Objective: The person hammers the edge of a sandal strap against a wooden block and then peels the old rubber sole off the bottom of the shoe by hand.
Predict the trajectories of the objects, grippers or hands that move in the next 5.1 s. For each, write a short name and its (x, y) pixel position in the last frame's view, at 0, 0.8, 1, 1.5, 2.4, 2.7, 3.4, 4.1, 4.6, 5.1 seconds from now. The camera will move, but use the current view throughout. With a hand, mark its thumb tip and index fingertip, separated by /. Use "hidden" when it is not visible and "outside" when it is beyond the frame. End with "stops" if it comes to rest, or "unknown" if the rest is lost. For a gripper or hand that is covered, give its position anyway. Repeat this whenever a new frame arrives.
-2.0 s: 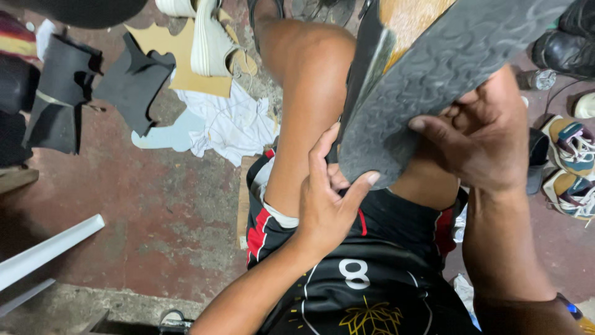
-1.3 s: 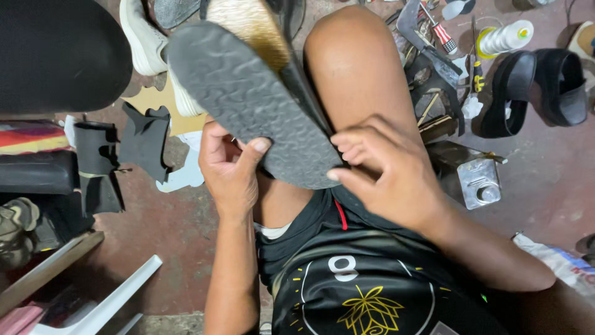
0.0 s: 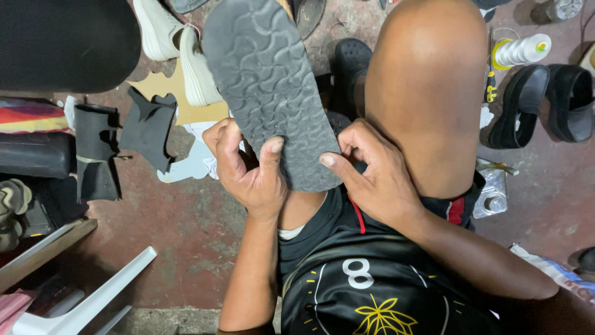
black strapped cork sandal with grey rubber sole: (271, 93) (281, 82) (276, 88) (302, 97) (311, 100) (308, 102) (308, 106) (305, 100) (303, 107) (299, 107)
left hand: (282, 139)/(244, 116) (288, 128)/(257, 114) (285, 129)/(252, 118) (241, 143)/(234, 106) (306, 185)/(265, 162) (294, 170)/(269, 167) (297, 185)/(253, 175) (286, 177)/(255, 166) (281, 161)/(254, 147) (291, 129)/(228, 63)
right hand: (324, 157)/(342, 154) (318, 143)/(334, 145) (315, 144)/(330, 104) (314, 118)/(331, 81) (333, 129)/(350, 62) (328, 131)/(351, 71) (330, 126)/(358, 74) (325, 124)/(349, 82) (316, 127)/(345, 96) (315, 127)/(326, 80)

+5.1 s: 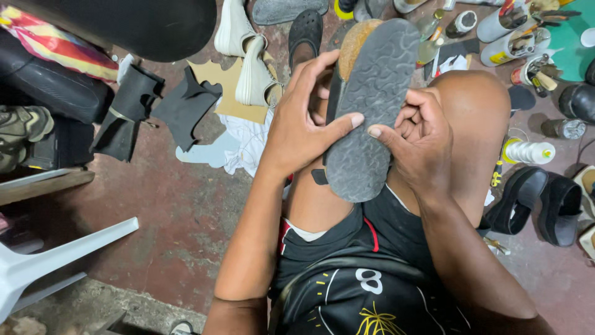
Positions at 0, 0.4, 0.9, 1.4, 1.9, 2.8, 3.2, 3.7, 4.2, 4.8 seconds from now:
black strapped cork sandal with grey rubber sole: (369, 107) (375, 107) (379, 102) (323, 126) (317, 135) (315, 139) (300, 145) (305, 148) (305, 149) (300, 149)
left hand: (359, 121)/(337, 51) (376, 149)/(344, 49) (350, 88)/(362, 51) (314, 141)/(274, 61) (289, 144)/(262, 111) (284, 128)/(259, 114) (251, 138)/(224, 122) (243, 141)/(217, 126) (228, 151)/(204, 137) (223, 153)/(199, 134)
right hand: (370, 130)/(392, 96) (390, 127)/(409, 89) (384, 118)/(408, 97) (337, 153)/(354, 135) (331, 155)/(352, 131) (328, 147)/(352, 131) (345, 164)/(353, 143) (349, 168)/(362, 145) (361, 175)/(373, 160) (375, 170)/(374, 159)

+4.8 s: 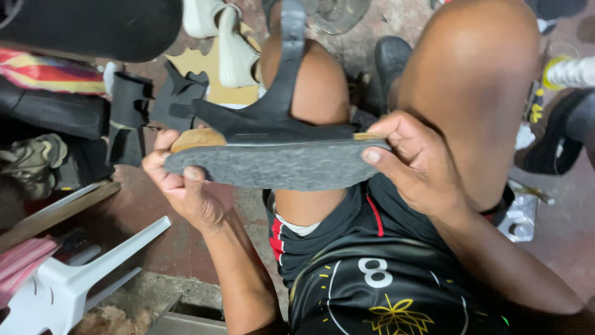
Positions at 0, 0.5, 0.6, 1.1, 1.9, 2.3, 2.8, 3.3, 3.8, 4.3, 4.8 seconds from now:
black strapped cork sandal with grey rubber sole: (277, 149) (294, 169) (304, 172) (323, 126) (325, 124) (330, 124) (328, 128) (322, 144) (317, 151) (316, 157) (308, 152)
left hand: (194, 174)/(169, 157) (284, 178)/(269, 151) (301, 187)/(295, 144) (314, 95)/(328, 62) (317, 81)/(327, 55) (320, 106)/(324, 72) (327, 160)/(309, 103) (314, 165)/(288, 140) (313, 170)/(290, 163) (308, 173)/(285, 170) (291, 171)/(268, 164)
right hand: (369, 154)/(367, 140) (307, 178)/(300, 131) (325, 162)/(331, 130) (354, 105)/(369, 77) (347, 81)/(376, 74) (345, 106)/(365, 66) (337, 122)/(361, 92) (342, 143)/(348, 123) (336, 155)/(343, 117) (327, 167)/(321, 118) (325, 153)/(335, 133)

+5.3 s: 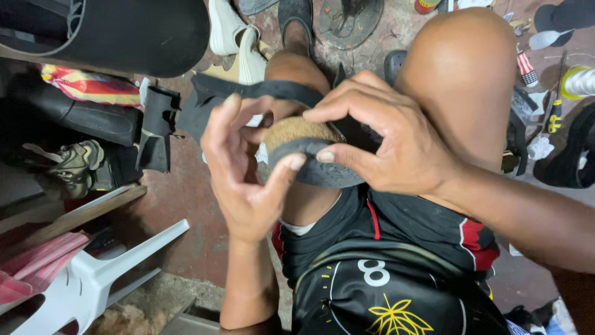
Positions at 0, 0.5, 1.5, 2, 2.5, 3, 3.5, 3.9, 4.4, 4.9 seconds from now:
black strapped cork sandal with grey rubber sole: (311, 154) (343, 162) (416, 23) (398, 70) (344, 92) (328, 102) (377, 72) (385, 77) (362, 95) (353, 79)
left hand: (301, 158)/(263, 115) (262, 100)/(278, 88) (326, 124)/(305, 48) (382, 105)/(366, 58) (312, 72)/(297, 54) (263, 45)/(269, 52) (286, 53)/(292, 4) (310, 58)/(291, 13) (301, 52)/(278, 25) (310, 65)/(294, 33)
right hand: (323, 156)/(316, 118) (337, 125)/(308, 78) outside (395, 7)/(365, 24) (383, 59)/(372, 42) (392, 137)/(355, 50) (417, 78)/(390, 68) (398, 83)/(362, 102) (366, 104)/(326, 102) (359, 87)/(342, 87)

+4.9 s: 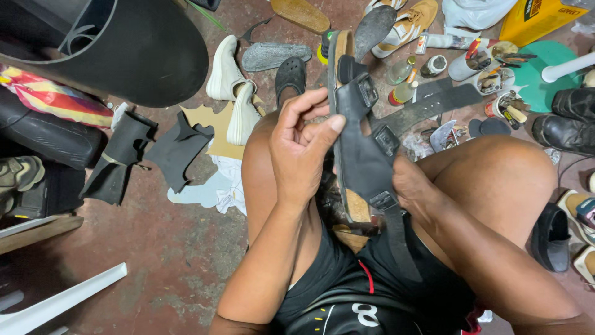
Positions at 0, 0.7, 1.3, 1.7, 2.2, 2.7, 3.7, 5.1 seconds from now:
black strapped cork sandal with grey rubber sole: (361, 140) (373, 113) (368, 93) (371, 113) (431, 160) (408, 150) (375, 134) (376, 136)
left hand: (336, 122)/(325, 96) (369, 136)/(345, 100) (353, 157)/(341, 113) (364, 168)/(380, 144) (389, 166)/(414, 122) (397, 184)/(393, 172) (405, 188)/(366, 148) (407, 211)/(377, 150)
right hand: (361, 146)/(344, 144) (361, 156)/(356, 146) (508, 102)/(506, 51) (457, 157)/(471, 82) (452, 178)/(485, 167) (407, 200)/(435, 183) (411, 204)/(406, 158) (422, 163)/(415, 155)

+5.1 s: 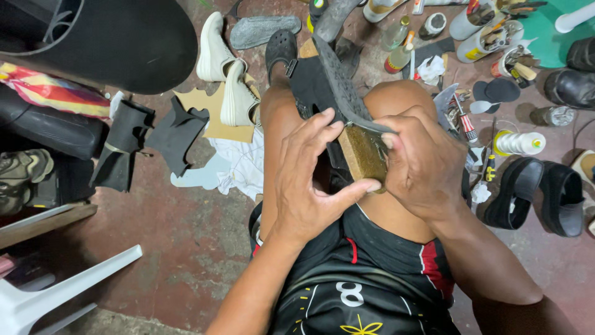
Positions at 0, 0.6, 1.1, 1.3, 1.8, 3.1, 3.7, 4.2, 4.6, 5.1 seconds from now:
black strapped cork sandal with grey rubber sole: (337, 107) (343, 102) (340, 102) (346, 105) (353, 105) (361, 165) (357, 179) (362, 176) (381, 171) (383, 144)
left hand: (376, 183)/(334, 122) (384, 185)/(347, 122) (385, 183)/(344, 116) (372, 168)/(352, 115) (383, 146)/(361, 88) (321, 127)/(331, 132) (345, 150)/(351, 127) (280, 120)/(339, 119) (332, 151)/(356, 131) (336, 145)/(350, 128)
right hand: (389, 131)/(382, 123) (381, 137)/(380, 122) (369, 152)/(369, 128) (378, 137)/(378, 115) (390, 131)/(384, 110) (409, 156)/(393, 120) (382, 153)/(378, 127) (403, 122)/(397, 115) (452, 85)/(433, 78) (440, 54)/(422, 38)

